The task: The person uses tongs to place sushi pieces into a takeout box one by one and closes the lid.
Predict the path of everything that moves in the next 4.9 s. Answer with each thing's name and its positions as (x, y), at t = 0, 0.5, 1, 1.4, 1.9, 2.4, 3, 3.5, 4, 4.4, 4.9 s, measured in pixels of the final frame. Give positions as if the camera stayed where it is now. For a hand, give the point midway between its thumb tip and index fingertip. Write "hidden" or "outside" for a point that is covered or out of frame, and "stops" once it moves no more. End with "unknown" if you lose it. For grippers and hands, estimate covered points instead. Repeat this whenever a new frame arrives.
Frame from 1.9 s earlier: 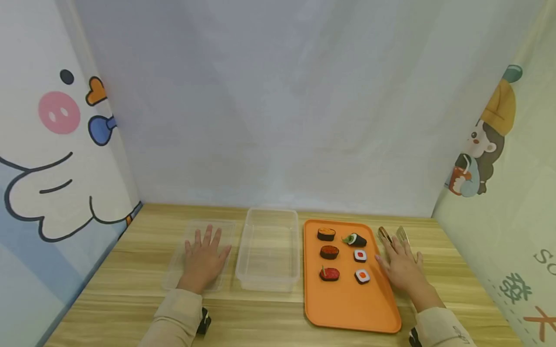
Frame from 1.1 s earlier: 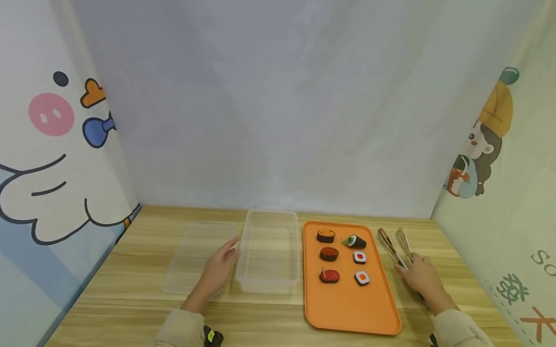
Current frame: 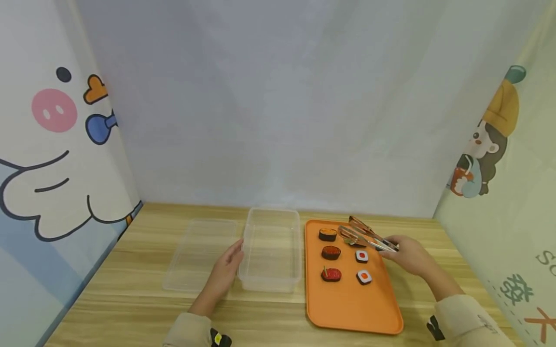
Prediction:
metal tongs: (381, 243) (360, 238) (355, 233) (340, 220) (299, 221) (290, 225) (307, 221) (355, 220) (394, 237) (395, 236) (387, 239)
orange-topped gunkan sushi: (328, 234) (328, 234) (322, 231) (302, 216) (268, 223) (262, 232) stops
right hand: (371, 243) (352, 237) (348, 231) (332, 218) (296, 219) (286, 223) (301, 219) (346, 220) (383, 235) (386, 236) (377, 237)

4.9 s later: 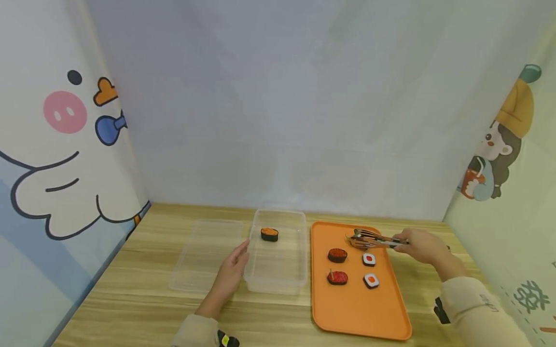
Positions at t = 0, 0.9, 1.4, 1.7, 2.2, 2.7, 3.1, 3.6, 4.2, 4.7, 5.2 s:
metal tongs: (394, 242) (323, 220) (312, 223) (311, 224) (318, 221) (352, 225) (371, 242) (369, 241) (316, 229) (296, 236) (294, 238)
green-topped cone sushi roll: (361, 241) (291, 224) (289, 230) stops
red roe gunkan sushi: (337, 255) (337, 255) (337, 255) (337, 255) (337, 255) (337, 255) (337, 255) (336, 248) (284, 237) (266, 245) (266, 248)
right hand: (383, 240) (319, 220) (309, 222) (309, 224) (314, 220) (343, 224) (360, 240) (359, 239) (312, 229) (292, 235) (290, 235)

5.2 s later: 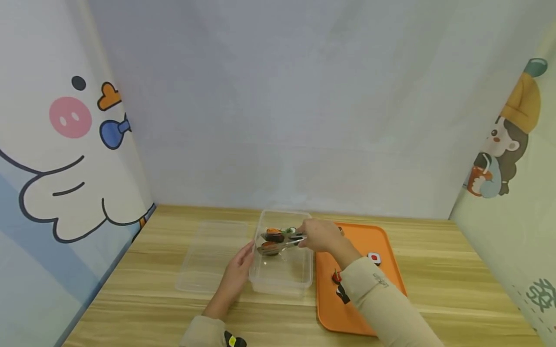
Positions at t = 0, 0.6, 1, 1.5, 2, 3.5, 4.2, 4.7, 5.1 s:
metal tongs: (297, 238) (354, 231) (404, 250) (416, 259) (392, 246) (354, 238) (386, 265) (384, 274) (381, 265)
square maki with red center: (374, 258) (374, 258) (374, 258) (373, 258) (348, 240) (268, 269) stops
right hand: (293, 236) (345, 230) (393, 249) (405, 258) (381, 244) (345, 235) (373, 260) (373, 271) (372, 260)

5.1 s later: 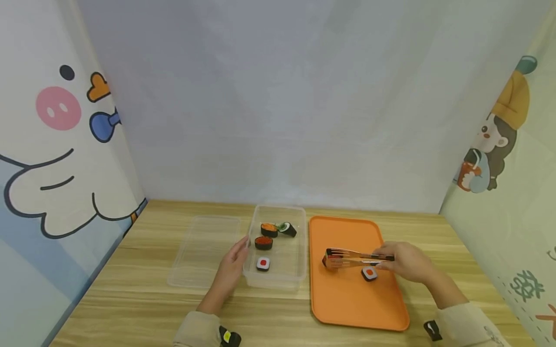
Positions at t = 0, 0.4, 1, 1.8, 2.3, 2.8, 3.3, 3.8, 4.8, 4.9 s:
metal tongs: (374, 259) (350, 234) (326, 231) (346, 233) (392, 256) (414, 272) (400, 267) (359, 249) (331, 248) (333, 248)
bright red garnished sushi: (333, 261) (309, 234) (289, 234) (286, 243) stops
square maki with orange center: (369, 274) (369, 274) (369, 274) (369, 274) (369, 274) (368, 273) (353, 263) (310, 246) (284, 264) (284, 264)
right hand: (365, 255) (343, 232) (320, 230) (338, 231) (381, 252) (403, 268) (388, 264) (349, 247) (326, 246) (327, 245)

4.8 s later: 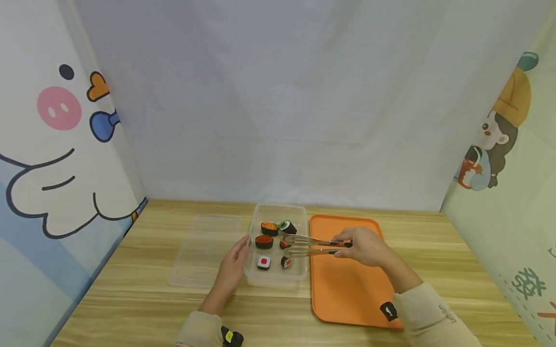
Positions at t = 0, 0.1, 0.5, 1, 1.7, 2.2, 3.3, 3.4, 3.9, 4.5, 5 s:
metal tongs: (331, 247) (333, 247) (345, 245) (381, 237) (413, 248) (416, 257) (415, 268) stops
right hand: (326, 244) (327, 244) (337, 241) (371, 236) (402, 244) (404, 254) unknown

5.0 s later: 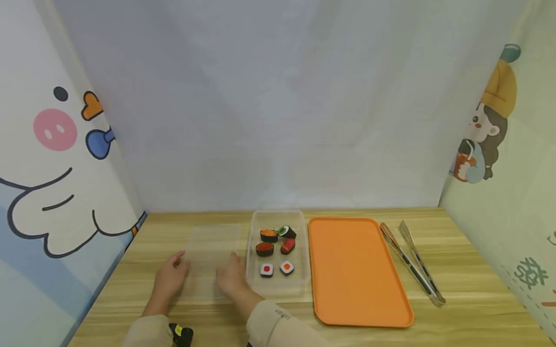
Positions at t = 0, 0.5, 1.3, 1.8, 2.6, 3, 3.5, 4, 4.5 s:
clear plastic lid: (208, 263) (200, 270) (196, 264) (248, 250) (285, 217) (288, 211) (288, 234) (280, 248) (280, 251)
left hand: (188, 251) (181, 255) (177, 249) (219, 234) (252, 217) (254, 216) (256, 218) (254, 232) (256, 236)

